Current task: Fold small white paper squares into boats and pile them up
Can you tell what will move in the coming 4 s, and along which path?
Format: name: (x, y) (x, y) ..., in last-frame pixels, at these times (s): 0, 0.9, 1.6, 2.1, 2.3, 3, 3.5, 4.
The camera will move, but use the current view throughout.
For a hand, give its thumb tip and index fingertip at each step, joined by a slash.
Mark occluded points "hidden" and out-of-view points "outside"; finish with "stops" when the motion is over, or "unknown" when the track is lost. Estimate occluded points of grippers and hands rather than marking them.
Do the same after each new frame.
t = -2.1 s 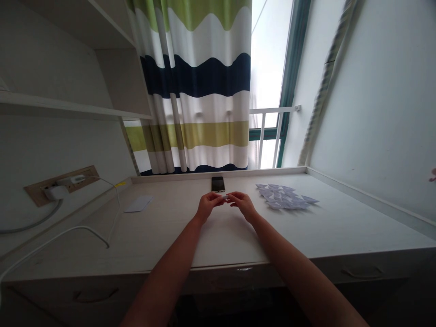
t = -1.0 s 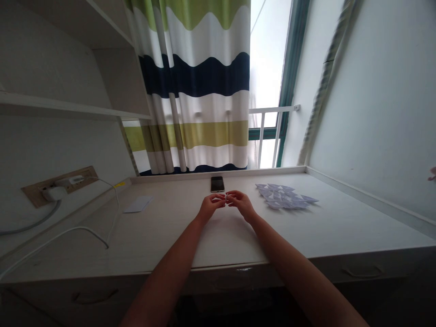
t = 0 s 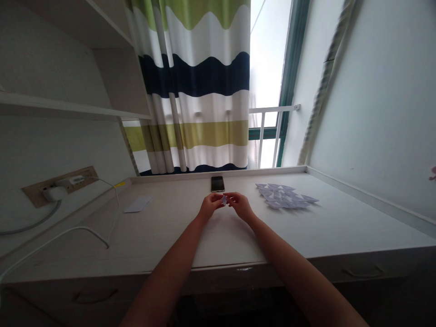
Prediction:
left hand: (226, 199)/(223, 197) (225, 199)/(225, 196) (227, 201)/(223, 196) (229, 202)/(224, 200) (228, 203)/(225, 202) (226, 200)/(225, 200) (218, 193)/(216, 193) (221, 194)/(220, 194)

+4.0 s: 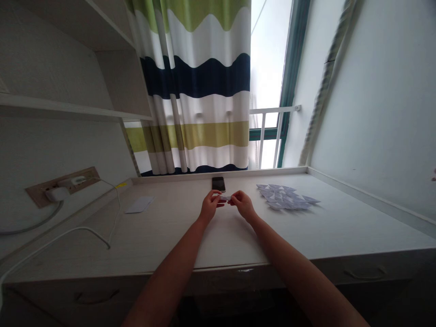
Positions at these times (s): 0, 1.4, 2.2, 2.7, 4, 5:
left hand: (222, 195)/(221, 195) (226, 203)/(223, 199) (226, 199)/(222, 196) (225, 197)/(223, 194) (222, 197)/(221, 196) (227, 201)/(228, 194)

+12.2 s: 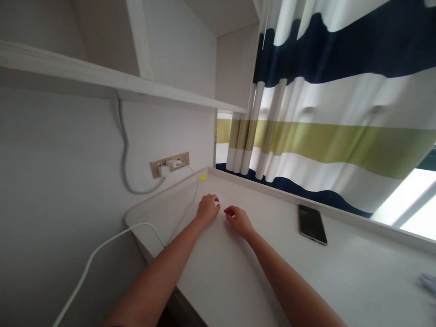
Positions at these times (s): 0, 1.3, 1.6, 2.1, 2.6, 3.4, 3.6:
small white paper square: (216, 203) (213, 202) (209, 198) (258, 208) (333, 260) (336, 270) (337, 269)
left hand: (217, 205)/(218, 203) (207, 198)/(206, 199) (207, 193)/(207, 192) (255, 207)/(253, 208) (327, 244)/(331, 248) (339, 269)/(332, 258) (338, 268)/(331, 263)
right hand: (229, 217)/(224, 214) (225, 218)/(220, 215) (225, 212)/(223, 208) (266, 213)/(267, 212) (356, 265)/(344, 261) (350, 282)/(351, 279) (350, 281)/(350, 279)

